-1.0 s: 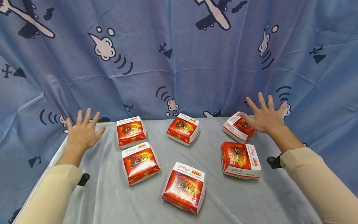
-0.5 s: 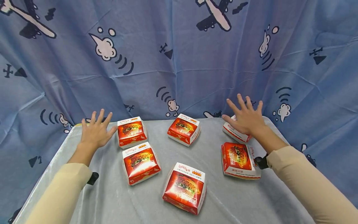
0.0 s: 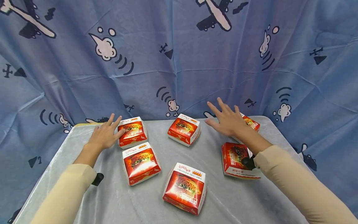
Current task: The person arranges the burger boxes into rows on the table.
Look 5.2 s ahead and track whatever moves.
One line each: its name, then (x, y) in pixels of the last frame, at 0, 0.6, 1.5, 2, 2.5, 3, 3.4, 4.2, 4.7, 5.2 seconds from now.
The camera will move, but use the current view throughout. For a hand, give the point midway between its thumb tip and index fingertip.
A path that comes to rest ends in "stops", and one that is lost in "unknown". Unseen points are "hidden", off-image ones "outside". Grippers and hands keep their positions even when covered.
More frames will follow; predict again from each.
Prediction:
red and white burger box: (132, 132) (133, 132) (144, 131) (149, 131) stops
left hand: (130, 123) (135, 126) (144, 127) (148, 128) unknown
right hand: (213, 111) (199, 113) (181, 120) (173, 126) (166, 131) (164, 137) (165, 137) (161, 138) (159, 143) (166, 138)

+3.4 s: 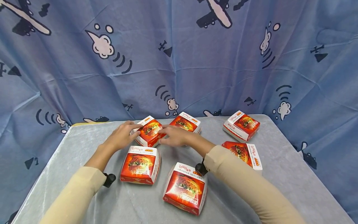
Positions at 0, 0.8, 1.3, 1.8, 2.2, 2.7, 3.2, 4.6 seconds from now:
right hand: (164, 137) (161, 138) (159, 142) (166, 138) (166, 136) (163, 138) (164, 136) (167, 140)

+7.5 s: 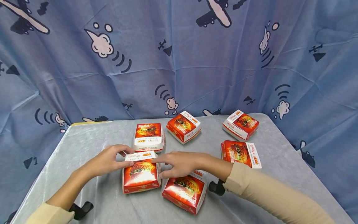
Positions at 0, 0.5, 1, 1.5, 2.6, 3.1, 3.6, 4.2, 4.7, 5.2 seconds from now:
left hand: (141, 159) (144, 161) (144, 163) (149, 163) (152, 164) (154, 166) (148, 165) (150, 166) (149, 165) (150, 162)

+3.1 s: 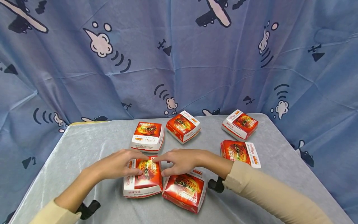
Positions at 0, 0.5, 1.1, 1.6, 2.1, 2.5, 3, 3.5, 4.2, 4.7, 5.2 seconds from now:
red and white burger box: (185, 187) (185, 187) (185, 187) (185, 187) (185, 187) (185, 187) (185, 187) (185, 187) (188, 179) (190, 173) (189, 173)
left hand: (153, 165) (148, 165) (149, 166) (149, 165) (149, 162) (149, 161) (157, 157) (182, 181) (187, 184) (189, 178) (191, 172)
right hand: (163, 168) (162, 175) (163, 172) (165, 169) (165, 168) (165, 167) (174, 165) (185, 162) (192, 161) (191, 155) (192, 154)

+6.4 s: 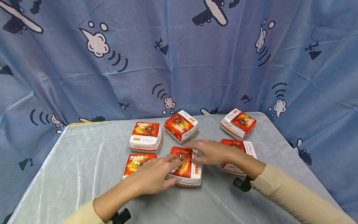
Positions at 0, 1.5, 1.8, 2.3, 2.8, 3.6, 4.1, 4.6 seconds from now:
left hand: (187, 172) (187, 172) (189, 174) (188, 174) (187, 174) (177, 151) (176, 147) (175, 146)

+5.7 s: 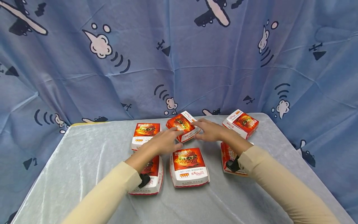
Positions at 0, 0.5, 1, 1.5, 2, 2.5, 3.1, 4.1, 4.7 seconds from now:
right hand: (198, 129) (198, 130) (199, 130) (201, 121) (199, 123) (200, 124) (201, 124) (201, 131) (200, 134)

